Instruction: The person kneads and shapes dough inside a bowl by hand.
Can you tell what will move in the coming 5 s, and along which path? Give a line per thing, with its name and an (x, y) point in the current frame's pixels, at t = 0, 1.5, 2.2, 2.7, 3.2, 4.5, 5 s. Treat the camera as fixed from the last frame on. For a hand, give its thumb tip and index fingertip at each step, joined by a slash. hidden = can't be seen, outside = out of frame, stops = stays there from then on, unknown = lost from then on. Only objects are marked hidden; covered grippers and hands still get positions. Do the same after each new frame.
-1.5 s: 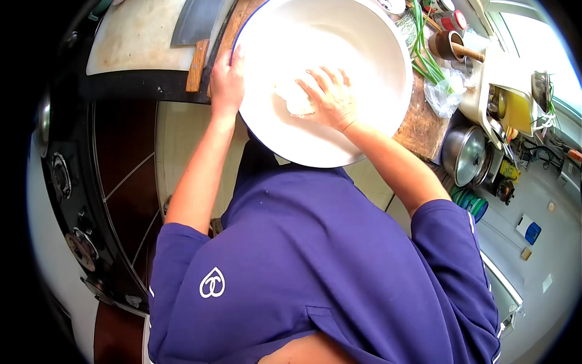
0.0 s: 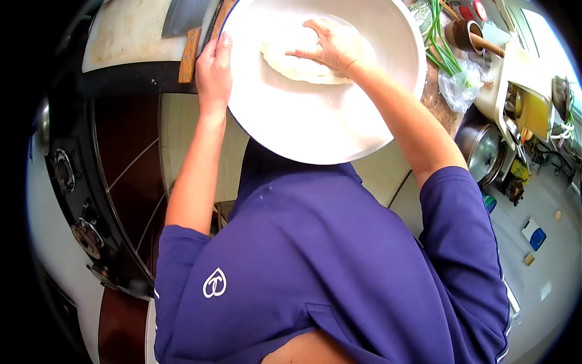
lump of pale dough: (309, 56) (339, 86) (325, 68) (295, 88) (286, 82) (323, 27) (316, 44)
right hand: (287, 56)/(308, 28) (347, 95)/(347, 81) (311, 31)/(329, 42) (277, 75)/(303, 51) (255, 71)/(273, 52) (299, 33)/outside (311, 61)/(330, 25)

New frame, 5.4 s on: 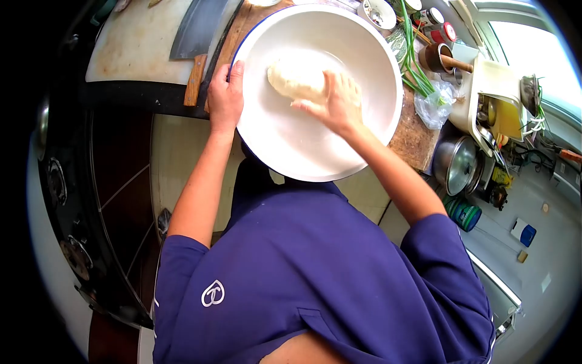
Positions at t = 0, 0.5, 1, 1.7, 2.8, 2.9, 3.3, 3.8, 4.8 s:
lump of pale dough: (309, 81) (295, 84) (322, 80) (316, 112) (306, 89) (314, 77) (325, 78) stops
right hand: (296, 107)/(325, 72) (264, 84)/(279, 58) (293, 107)/(297, 73) (317, 96)/(319, 91) (318, 61)/(303, 55) (292, 50)/(300, 51) (333, 124)/(335, 104) (306, 172)/(305, 153) (333, 164)/(336, 146)

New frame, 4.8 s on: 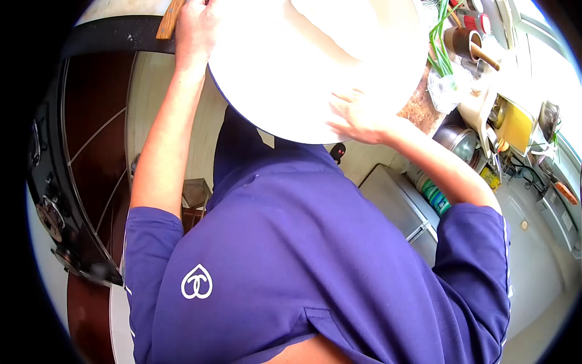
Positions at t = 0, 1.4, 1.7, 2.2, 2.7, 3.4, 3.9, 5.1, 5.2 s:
left hand: outside/(224, 2) outside outside outside outside outside/(223, 4) outside/(216, 7) (221, 25)/(214, 27) (220, 25)/(214, 27)
right hand: (325, 125)/(332, 104) (282, 123)/(292, 100) (326, 123)/(318, 98) (303, 123)/(296, 91) (308, 117)/(294, 86) (306, 102)/(297, 64) (300, 102)/(289, 64) (251, 76)/(251, 35) (259, 85)/(256, 44)

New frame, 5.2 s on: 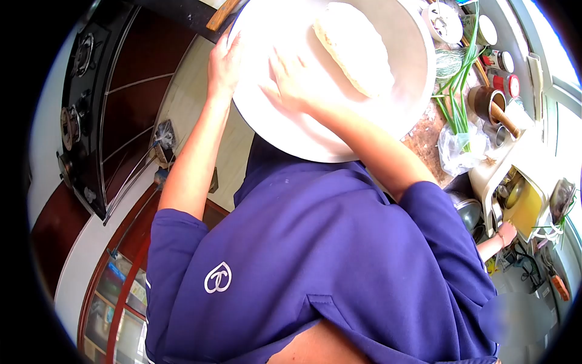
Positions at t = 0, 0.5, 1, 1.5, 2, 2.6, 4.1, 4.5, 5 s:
lump of pale dough: (354, 50) (354, 50) (354, 50) (354, 50) (354, 50) (354, 50) (354, 50) (351, 46) (304, 83)
right hand: (263, 90)/(274, 56) (301, 94)/(312, 59) (294, 106)/(317, 67) (298, 116)/(322, 75) (288, 114)/(294, 77) (263, 90)/(282, 59) (269, 73)/(301, 53) (337, 50)/(375, 31) (335, 82)/(355, 68)

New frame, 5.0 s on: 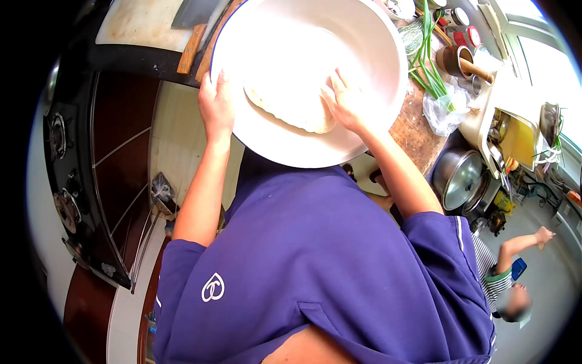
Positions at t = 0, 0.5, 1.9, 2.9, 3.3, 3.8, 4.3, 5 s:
right hand: (320, 89)/(333, 71) (306, 85)/(311, 61) (370, 84)/(366, 67) (359, 133)/(357, 125) (355, 96)/(354, 72) (352, 124)/(360, 99) (343, 133)/(355, 110) (350, 129)/(350, 110)

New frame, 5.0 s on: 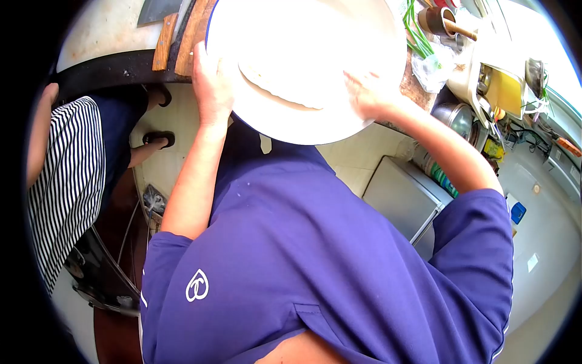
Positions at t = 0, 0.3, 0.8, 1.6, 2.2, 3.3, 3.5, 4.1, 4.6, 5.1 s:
lump of pale dough: (286, 77) (286, 77) (286, 77) (286, 77) (286, 77) (289, 71) (286, 70) (335, 22) (316, 48) (308, 28)
large white enamel bowl with blue rim: (306, 49) (306, 50) (310, 48) (311, 46) (310, 46) (309, 40) (310, 40) (312, 41) (313, 42) (314, 37)
left hand: (226, 51)/(222, 42) (226, 51)/(221, 43) (226, 53)/(221, 43) outside outside stops
right hand: (351, 97)/(346, 78) (343, 99)/(338, 77) (365, 95)/(360, 82) (356, 74)/(351, 51) (368, 61)/(368, 34) (294, 65)/(311, 48) (253, 67)/(284, 40) (317, 3)/outside (290, 64)/(331, 31) (294, 23)/(324, 12)

